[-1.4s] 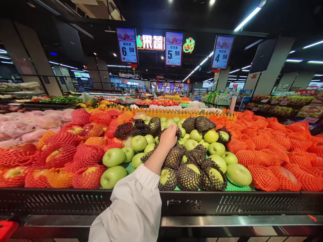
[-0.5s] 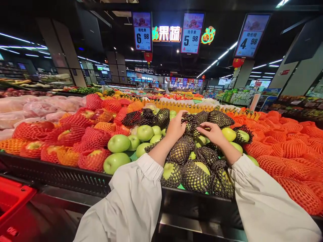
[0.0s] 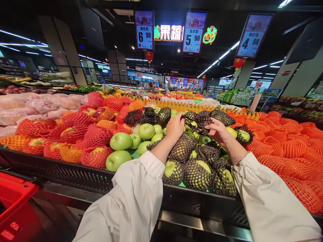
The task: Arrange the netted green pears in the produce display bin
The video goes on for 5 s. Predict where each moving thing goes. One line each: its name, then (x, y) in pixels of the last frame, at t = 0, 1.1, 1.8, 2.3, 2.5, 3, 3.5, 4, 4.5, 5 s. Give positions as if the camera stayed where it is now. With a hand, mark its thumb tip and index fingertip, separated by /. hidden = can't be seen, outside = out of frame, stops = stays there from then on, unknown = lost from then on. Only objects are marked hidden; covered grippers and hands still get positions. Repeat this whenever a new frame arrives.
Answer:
green fruit in black net: (190, 122) (175, 128) stops
green fruit: hidden hidden (180, 113) (191, 120) (195, 124) (197, 126) (197, 127) (198, 123) (198, 122) (189, 113)
black foam net: (204, 122) (204, 130) (201, 125) (206, 121) (206, 122) (203, 125) (204, 125) (200, 123) (200, 122) (191, 113)
left hand: (184, 119)/(185, 118) (161, 120)/(154, 116) (187, 111)/(181, 110) (199, 129)/(191, 114) (201, 135)/(197, 116) (199, 140)/(202, 113) (201, 138)/(197, 119) (196, 134)/(193, 115) (204, 147)/(195, 115) (199, 125)/(185, 108)
right hand: (205, 126)/(207, 121) (209, 127)/(212, 126) (205, 128)/(201, 121) (209, 122)/(207, 115) (206, 122)/(203, 112) (200, 132)/(198, 116) (209, 121)/(199, 120) (195, 130)/(191, 126) (195, 130)/(196, 128) (199, 124)/(197, 122)

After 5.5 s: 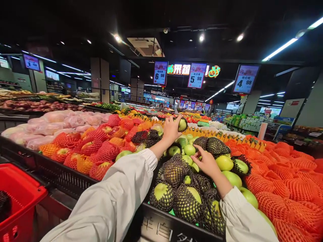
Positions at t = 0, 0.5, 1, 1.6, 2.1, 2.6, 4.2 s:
green fruit: (181, 125) (176, 133) stops
black foam net: (182, 124) (177, 133) (178, 135) (175, 135) stops
green fruit: (124, 156) (124, 156) (124, 156) (124, 156) (126, 156) hidden (192, 149)
left hand: (179, 132)/(181, 117) (176, 141)/(176, 128) (176, 145)/(180, 131) (137, 146)/(141, 140) (130, 165)/(127, 150) unknown
right hand: (192, 156)/(192, 146) (193, 158)/(191, 149) (193, 158)/(191, 150) (190, 160)/(190, 157) (191, 160)/(191, 159) stops

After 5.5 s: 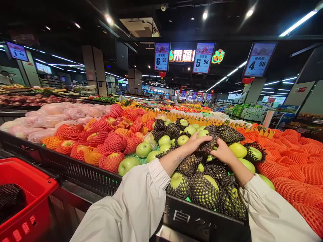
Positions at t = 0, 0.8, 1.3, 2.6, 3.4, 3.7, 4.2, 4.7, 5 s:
green fruit: (204, 136) (194, 130) (194, 132) (213, 136) (206, 141) (203, 144) (205, 147) (207, 151) (207, 152)
black foam net: (209, 145) (201, 132) (202, 134) (215, 137) (212, 141) (208, 146) (204, 151) (207, 156) (207, 155)
black foam net: (159, 128) (159, 128) (159, 128) (159, 128) (159, 128) (159, 128) (159, 128) (160, 126) (168, 118)
left hand: (212, 137)/(209, 135) (207, 128)/(200, 131) (206, 131)/(197, 130) (207, 130)/(206, 134) (213, 150)/(204, 145) (207, 154)/(199, 145) (195, 132)/(190, 127) (170, 134)/(165, 134) (171, 122)/(167, 119)
right hand: (203, 148)/(203, 140) (200, 152)/(205, 145) (204, 144)/(208, 148) (208, 145)/(214, 129) (204, 151)/(209, 134) (201, 158)/(204, 131) (202, 157)/(201, 138) (199, 152)/(202, 148) (202, 144)/(202, 143)

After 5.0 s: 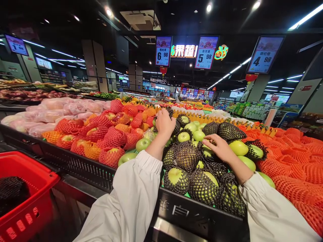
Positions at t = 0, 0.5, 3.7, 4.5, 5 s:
green fruit: (165, 137) (165, 137) hidden (197, 135) (200, 132)
black foam net: (169, 114) (200, 135) (216, 128) (211, 134) (211, 140)
left hand: (172, 118)/(168, 115) (196, 136)/(201, 132) unknown
right hand: (202, 141)/(203, 140) (208, 135)/(207, 132) (214, 134)/(221, 119) (212, 139)/(208, 139) (200, 146)/(204, 129)

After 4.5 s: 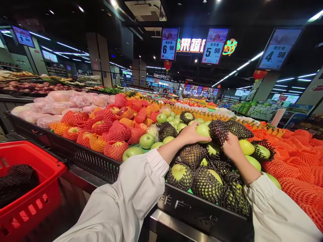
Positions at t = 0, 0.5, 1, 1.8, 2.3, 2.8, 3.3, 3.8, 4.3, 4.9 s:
green fruit: (203, 132) (207, 129) (211, 134) (207, 123) (211, 129) (212, 131) (216, 134) (217, 133) (215, 136) (218, 135)
black foam net: (218, 132) (217, 138) (218, 135) (206, 125) (218, 133) (220, 132) (220, 133) (220, 133) (212, 133) (214, 131)
left hand: (213, 142)/(201, 128) (214, 129)/(205, 122) (220, 140)/(214, 126) (203, 117)/(202, 119) (220, 138)/(208, 122) (219, 145)/(211, 123) (217, 142)/(214, 129) (216, 142)/(208, 136) (217, 127)/(204, 132) (216, 139)/(202, 133)
right hand: (218, 137)/(214, 137) (206, 143)/(210, 126) (207, 144)/(211, 129) (214, 138)/(221, 123) (205, 144)/(218, 119) (206, 144)/(219, 122) (208, 142)/(222, 127) (206, 143)/(222, 127) (205, 145)/(218, 127) (209, 142)/(221, 125)

